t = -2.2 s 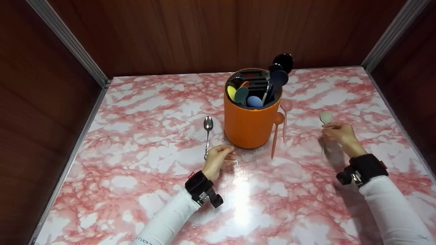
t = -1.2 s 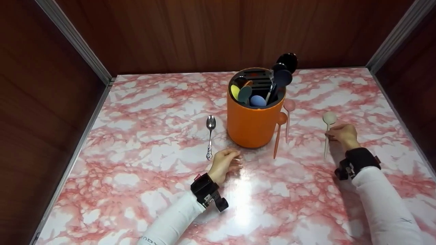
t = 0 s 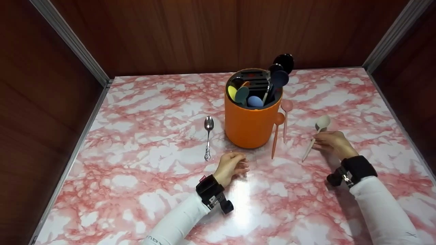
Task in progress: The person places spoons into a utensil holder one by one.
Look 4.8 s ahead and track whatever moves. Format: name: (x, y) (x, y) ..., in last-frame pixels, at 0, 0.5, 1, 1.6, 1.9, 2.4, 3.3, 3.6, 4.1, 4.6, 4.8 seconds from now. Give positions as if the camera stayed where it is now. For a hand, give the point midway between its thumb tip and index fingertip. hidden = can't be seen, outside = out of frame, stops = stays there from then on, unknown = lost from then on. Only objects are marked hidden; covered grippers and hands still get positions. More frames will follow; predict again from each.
cream plastic spoon: (315, 137) (299, 141) (286, 147) (279, 151) (279, 152) (281, 151) (284, 143) (286, 139) (289, 131) (292, 122) (293, 117)
left hand: (249, 154) (256, 157) (265, 161) (273, 167) (274, 168) (275, 167) (278, 161) (279, 158) (281, 152) (282, 143) (282, 139)
right hand: (317, 133) (303, 136) (289, 144) (282, 148) (282, 148) (284, 148) (288, 139) (289, 135) (292, 127) (295, 117) (296, 113)

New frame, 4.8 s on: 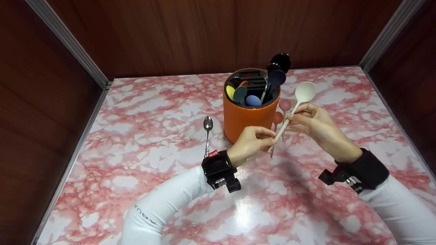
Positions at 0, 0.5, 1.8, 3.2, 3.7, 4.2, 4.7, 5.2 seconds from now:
cream plastic spoon: (291, 115) (291, 105) (306, 68) (261, 82) stops
left hand: (280, 137) (277, 128) (264, 131) (260, 139) (256, 141) (252, 145) (251, 148) (252, 151)
right hand: (293, 111) (292, 103) (305, 71) (288, 84) (296, 90) (296, 98) (289, 111) (284, 119)

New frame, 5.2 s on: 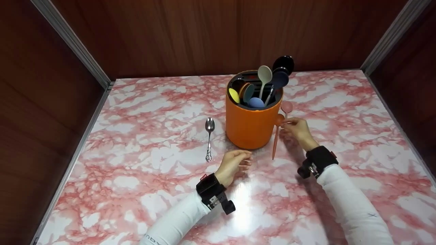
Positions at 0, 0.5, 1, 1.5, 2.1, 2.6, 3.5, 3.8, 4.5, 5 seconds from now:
orange plastic spoon: (277, 135) (277, 135) (275, 135) (276, 136) (279, 140) (277, 144) (275, 150) (275, 150) (277, 151) (279, 148)
left hand: (254, 153) (253, 154) (252, 156) (252, 157) (255, 156) (261, 160) (272, 164) (273, 165) stops
right hand: (286, 121) (281, 125) (278, 130) (278, 133) (283, 132) (280, 135) (277, 144) (278, 146) (280, 144) (281, 142)

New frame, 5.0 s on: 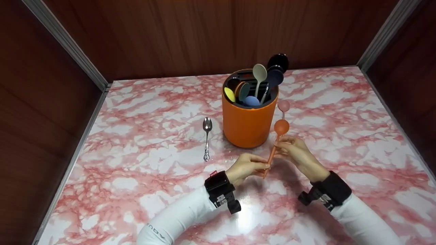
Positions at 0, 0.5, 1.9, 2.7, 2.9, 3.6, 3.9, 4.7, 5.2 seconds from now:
orange plastic spoon: (275, 146) (275, 145) (279, 126) (284, 113) (285, 111) (287, 99) (291, 93) (303, 71) (298, 71)
left hand: (273, 162) (274, 162) (274, 144) (275, 131) (274, 126) (271, 116) (264, 113) (251, 122) (245, 123)
right hand: (277, 140) (279, 139) (283, 118) (289, 105) (290, 102) (293, 92) (297, 86) (306, 69) (299, 70)

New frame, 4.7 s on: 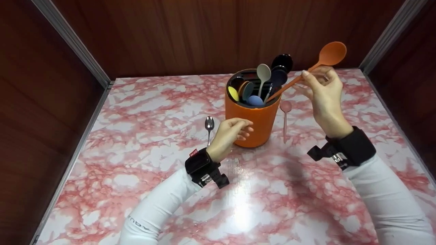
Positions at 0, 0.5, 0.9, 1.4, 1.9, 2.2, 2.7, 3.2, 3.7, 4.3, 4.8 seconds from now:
orange plastic spoon: (307, 71) (301, 72) (296, 74) (291, 79) (276, 90) stops
left hand: (254, 121) (248, 122) (244, 124) (237, 125) (238, 127) (237, 127) (238, 130) (236, 135) (235, 137) (235, 143) (237, 149)
right hand: (311, 69) (304, 70) (298, 74) (292, 79) (291, 83) (294, 88) (300, 91) (300, 98) (297, 108) (294, 111) (295, 113)

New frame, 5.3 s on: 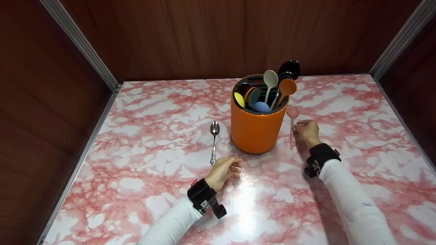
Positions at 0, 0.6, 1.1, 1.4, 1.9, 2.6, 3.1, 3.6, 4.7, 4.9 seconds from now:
pink plastic spoon: (292, 125) (291, 127) (291, 131) (293, 134) (290, 141) (286, 145) (282, 150) (281, 153) (285, 150) (286, 148)
left hand: (244, 158) (248, 160) (253, 162) (255, 161) (259, 160) (266, 163) (271, 165) (274, 169) (276, 167) (276, 165)
right hand: (299, 123) (296, 126) (291, 132) (294, 133) (292, 138) (286, 145) (283, 149) (284, 151) (287, 147) (287, 146)

